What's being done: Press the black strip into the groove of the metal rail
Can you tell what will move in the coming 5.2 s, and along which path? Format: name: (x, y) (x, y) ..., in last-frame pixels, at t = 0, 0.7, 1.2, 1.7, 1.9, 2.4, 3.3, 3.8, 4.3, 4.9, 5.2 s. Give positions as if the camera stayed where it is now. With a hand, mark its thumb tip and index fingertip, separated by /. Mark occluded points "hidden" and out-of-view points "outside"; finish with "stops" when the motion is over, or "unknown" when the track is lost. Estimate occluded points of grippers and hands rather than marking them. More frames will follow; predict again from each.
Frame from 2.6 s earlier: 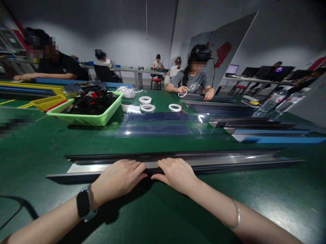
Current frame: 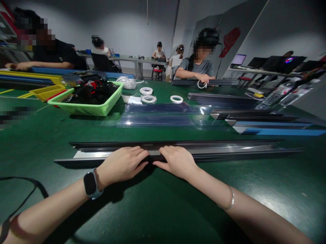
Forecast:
left hand: (147, 163)/(147, 159) (148, 162)/(147, 159) (147, 162)/(147, 159) (147, 162)/(146, 160) (147, 162)/(147, 159) (147, 163)/(149, 156) (147, 161)/(147, 156) (144, 159)/(143, 153) (155, 162)/(149, 155) (151, 159)/(149, 157) (150, 159)/(149, 155)
right hand: (155, 163)/(163, 156) (155, 162)/(164, 156) (155, 162)/(163, 156) (155, 162)/(163, 156) (155, 162)/(163, 156) (155, 163)/(163, 156) (155, 162)/(162, 157) (156, 160)/(161, 155) (158, 162)/(160, 156) (158, 160)/(157, 150) (157, 160)/(158, 151)

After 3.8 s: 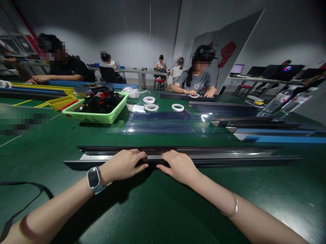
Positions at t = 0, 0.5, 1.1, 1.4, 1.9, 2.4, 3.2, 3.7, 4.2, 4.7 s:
left hand: (147, 164)/(146, 159) (157, 167)/(152, 161) (154, 165)/(152, 163) (153, 165)/(152, 160) (153, 165)/(154, 157) (154, 166)/(155, 160) (154, 167)/(156, 160) stops
right hand: (159, 166)/(164, 161) (161, 168)/(162, 162) (160, 166)/(159, 156) stops

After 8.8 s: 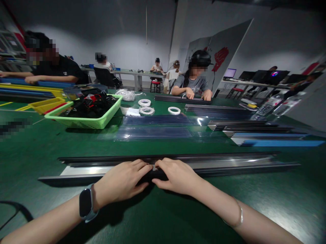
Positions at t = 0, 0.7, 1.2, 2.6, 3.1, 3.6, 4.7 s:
long black and silver metal rail: (169, 169) (169, 170) (168, 169) (168, 169) (169, 170) (163, 170) (162, 170)
left hand: (147, 183)/(153, 171) (147, 183)/(150, 174) (148, 183)/(148, 176) (149, 180)/(153, 167) (148, 180)/(150, 172) (137, 179)/(137, 176) (149, 180)/(143, 178)
right hand: (155, 180)/(158, 169) (155, 180)/(157, 167) (154, 178)/(159, 167) (155, 179)/(155, 165) (153, 176)/(157, 164) (158, 178)/(162, 171) (154, 182)/(165, 175)

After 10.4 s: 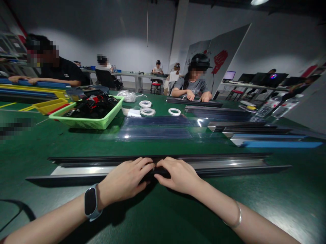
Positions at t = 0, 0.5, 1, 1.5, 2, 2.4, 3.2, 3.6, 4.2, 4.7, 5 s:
left hand: (147, 181)/(155, 169) (148, 181)/(155, 170) (148, 181)/(153, 172) (147, 181)/(153, 172) (148, 180)/(152, 172) (148, 180)/(152, 174) (148, 181)/(153, 172) (148, 181)/(153, 173) (149, 179)/(151, 174) (142, 176)/(141, 174) (149, 177)/(142, 174)
right hand: (157, 176)/(158, 168) (156, 178)/(160, 169) (156, 177)/(160, 168) (156, 178)/(158, 169) (156, 177)/(159, 168) (157, 176)/(158, 169) (157, 177)/(158, 170) (155, 177)/(158, 170) (156, 181)/(157, 170) (156, 179)/(164, 171) (154, 178)/(165, 172)

